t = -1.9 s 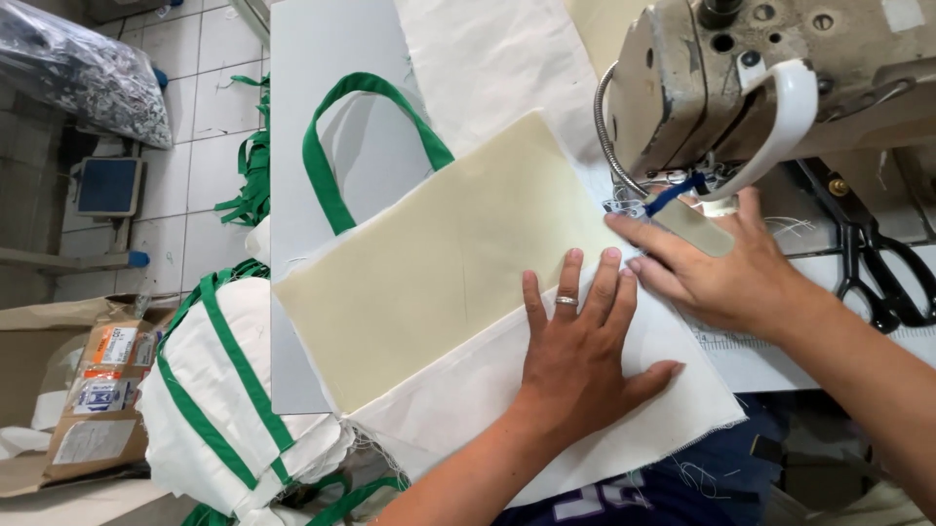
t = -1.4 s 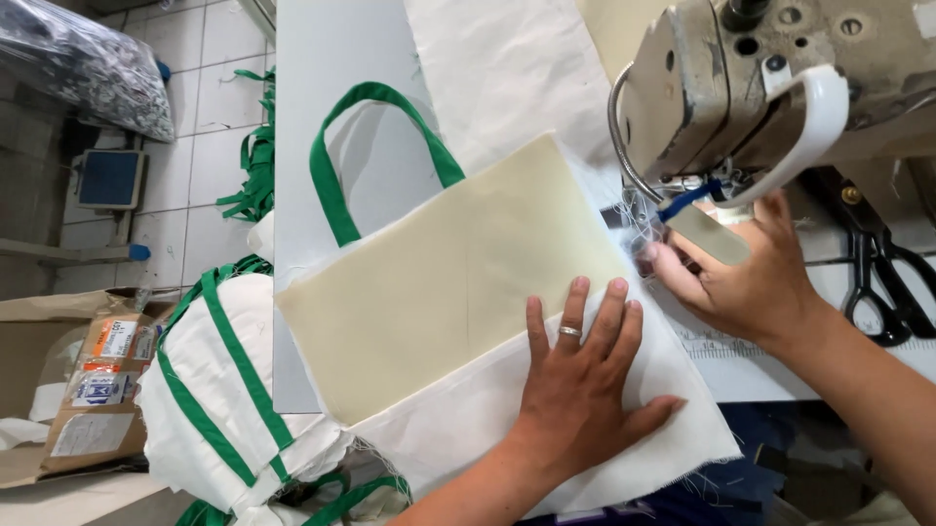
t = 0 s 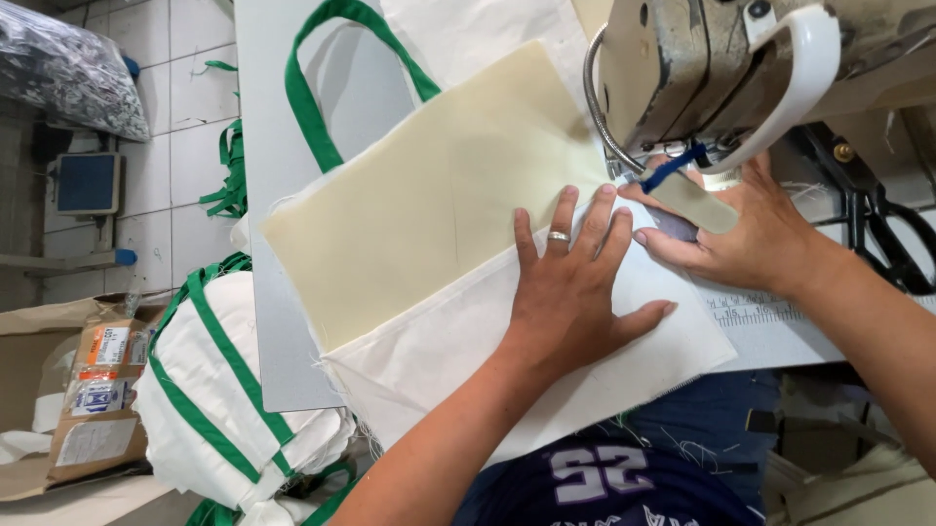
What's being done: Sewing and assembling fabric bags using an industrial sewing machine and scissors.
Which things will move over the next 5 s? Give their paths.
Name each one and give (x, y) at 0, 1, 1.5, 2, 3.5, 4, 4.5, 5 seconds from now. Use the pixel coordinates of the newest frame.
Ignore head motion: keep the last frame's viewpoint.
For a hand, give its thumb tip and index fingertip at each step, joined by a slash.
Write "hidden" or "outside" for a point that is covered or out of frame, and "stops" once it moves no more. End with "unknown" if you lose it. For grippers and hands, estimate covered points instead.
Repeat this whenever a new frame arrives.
white and beige bag panel with green handle: (490, 263) (468, 185) (476, 253) (488, 248) (488, 248) (488, 248) (488, 248) (450, 194)
white and beige bag panel with green handle: (512, 26) (512, 26) (512, 26) (537, 6) hidden outside outside hidden
black tailor scissors: (863, 197) hidden hidden (667, 118) hidden hidden (816, 179) (836, 206)
left hand: (669, 311)/(624, 218) (619, 273)/(604, 179) (592, 188)/(589, 162) (581, 138)/(590, 108) unknown

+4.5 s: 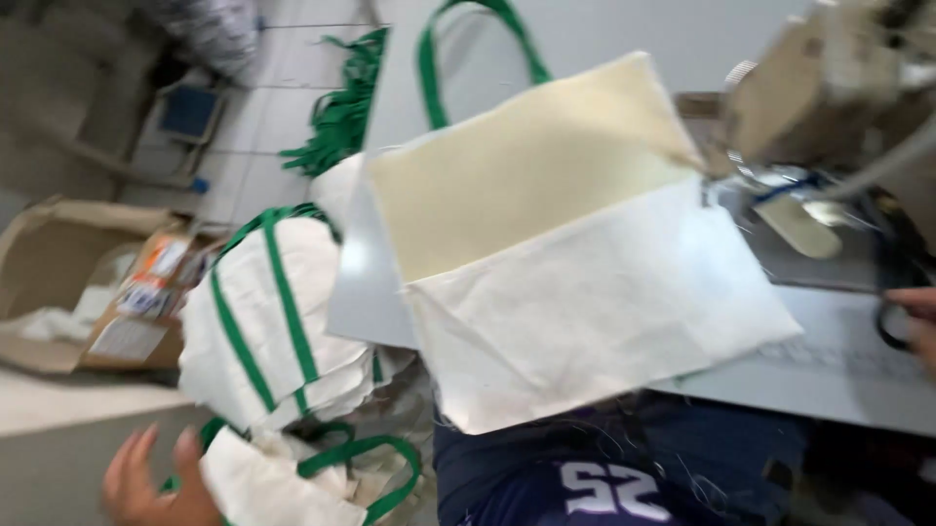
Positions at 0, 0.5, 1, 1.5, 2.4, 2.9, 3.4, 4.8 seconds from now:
white and beige bag panel with green handle: (563, 234) (541, 198) (546, 198) (538, 201) (558, 93) (562, 83) (495, 169) (509, 325)
black tailor scissors: (904, 278) (931, 290) stops
left hand: (182, 429)/(152, 431) (556, 276)/(551, 194) (706, 318)/(716, 271) (689, 331)/(708, 273) (694, 211)/(710, 161) (696, 208)/(711, 161) (660, 221)/(672, 188) (710, 368)/(709, 275)
right hand: (912, 331)/(890, 297) (739, 390)/(713, 359) (732, 390)/(714, 353) (742, 362)/(714, 329) (817, 362)/(801, 297) unknown

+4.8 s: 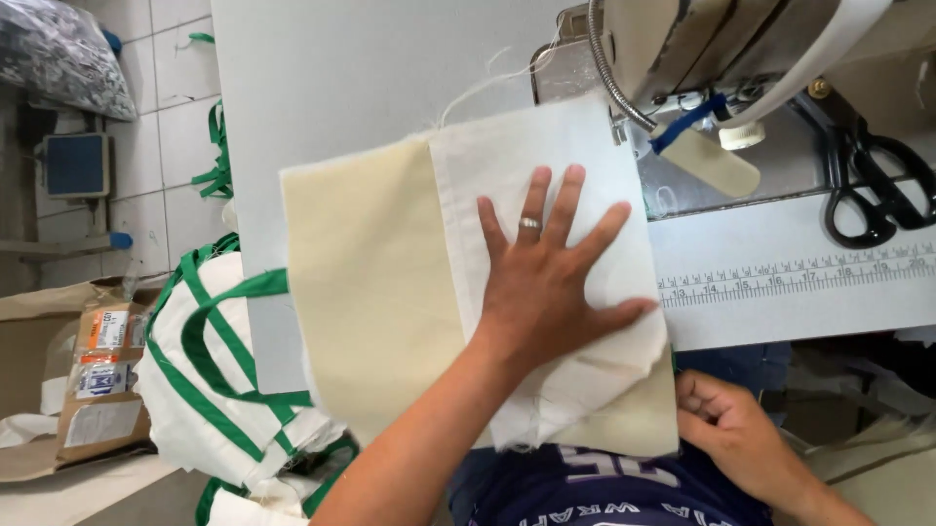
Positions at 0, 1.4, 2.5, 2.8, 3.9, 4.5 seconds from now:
white and beige bag panel with green handle: (468, 292) (456, 244) (458, 237) (459, 235) (444, 164) (443, 153)
left hand: (650, 310)/(623, 211) (605, 316)/(588, 188) (640, 353)/(639, 276) (645, 356)/(644, 266) (561, 272)/(563, 216) (573, 299)/(573, 208)
right hand: (661, 410)/(662, 417) (701, 453)/(691, 395) (652, 385)/(655, 412) (660, 388)/(673, 424) (649, 300)/(640, 229) (650, 301)/(640, 228)

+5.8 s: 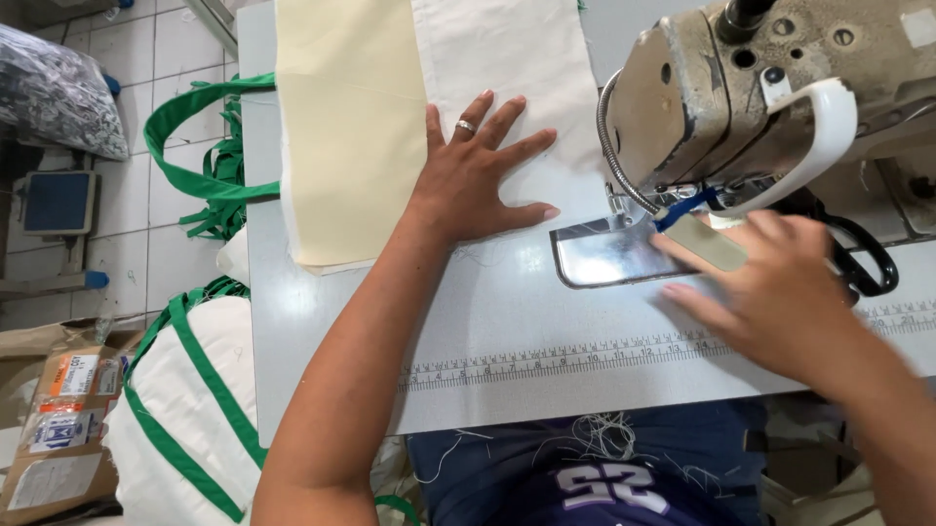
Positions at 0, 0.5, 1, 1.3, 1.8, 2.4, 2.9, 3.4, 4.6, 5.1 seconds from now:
white and beige bag panel with green handle: (431, 110) (424, 97) (416, 304) (453, 359) (475, 374) (471, 303) (471, 276) (467, 247) (450, 171) (436, 135)
left hand: (551, 213)/(551, 135) (545, 208)/(546, 132) (540, 315)/(524, 250) (575, 371)/(558, 343) (622, 382)/(616, 323) (610, 287)/(601, 230) (599, 255)/(595, 197) (605, 367)/(599, 299) (597, 288)/(593, 223) (577, 220)/(577, 158)

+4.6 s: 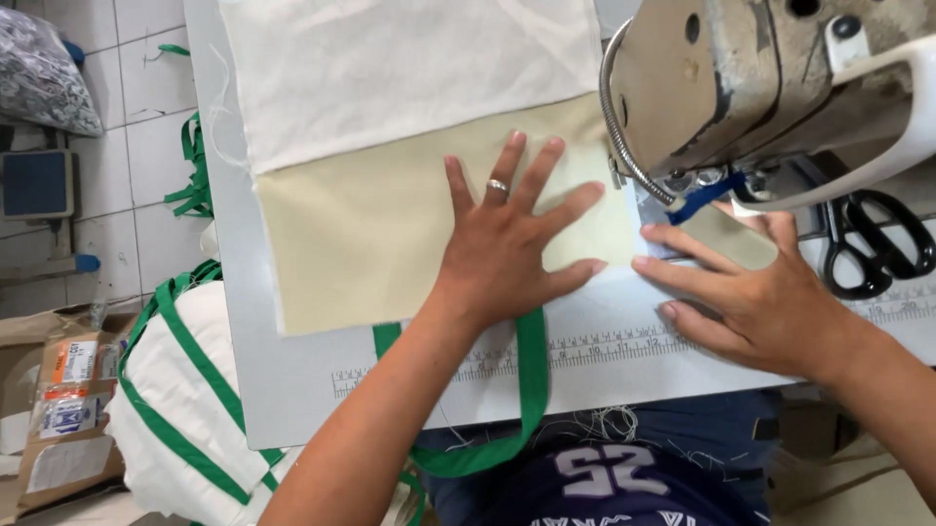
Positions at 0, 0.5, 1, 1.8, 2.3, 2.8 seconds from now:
white and beige bag panel with green handle: (436, 139) (418, 97) (384, 213) (477, 385) (475, 368) (486, 373)
left hand: (602, 265)/(598, 192) (580, 190)/(579, 118) (579, 237)/(544, 170) (619, 298)/(618, 215) (755, 495)/(682, 456) (669, 513)/(616, 513)
right hand: (670, 308)/(639, 268) (722, 323)/(741, 266) (793, 398)/(787, 340) (650, 298)/(640, 230) (747, 340)/(736, 282) (741, 461)/(756, 377)

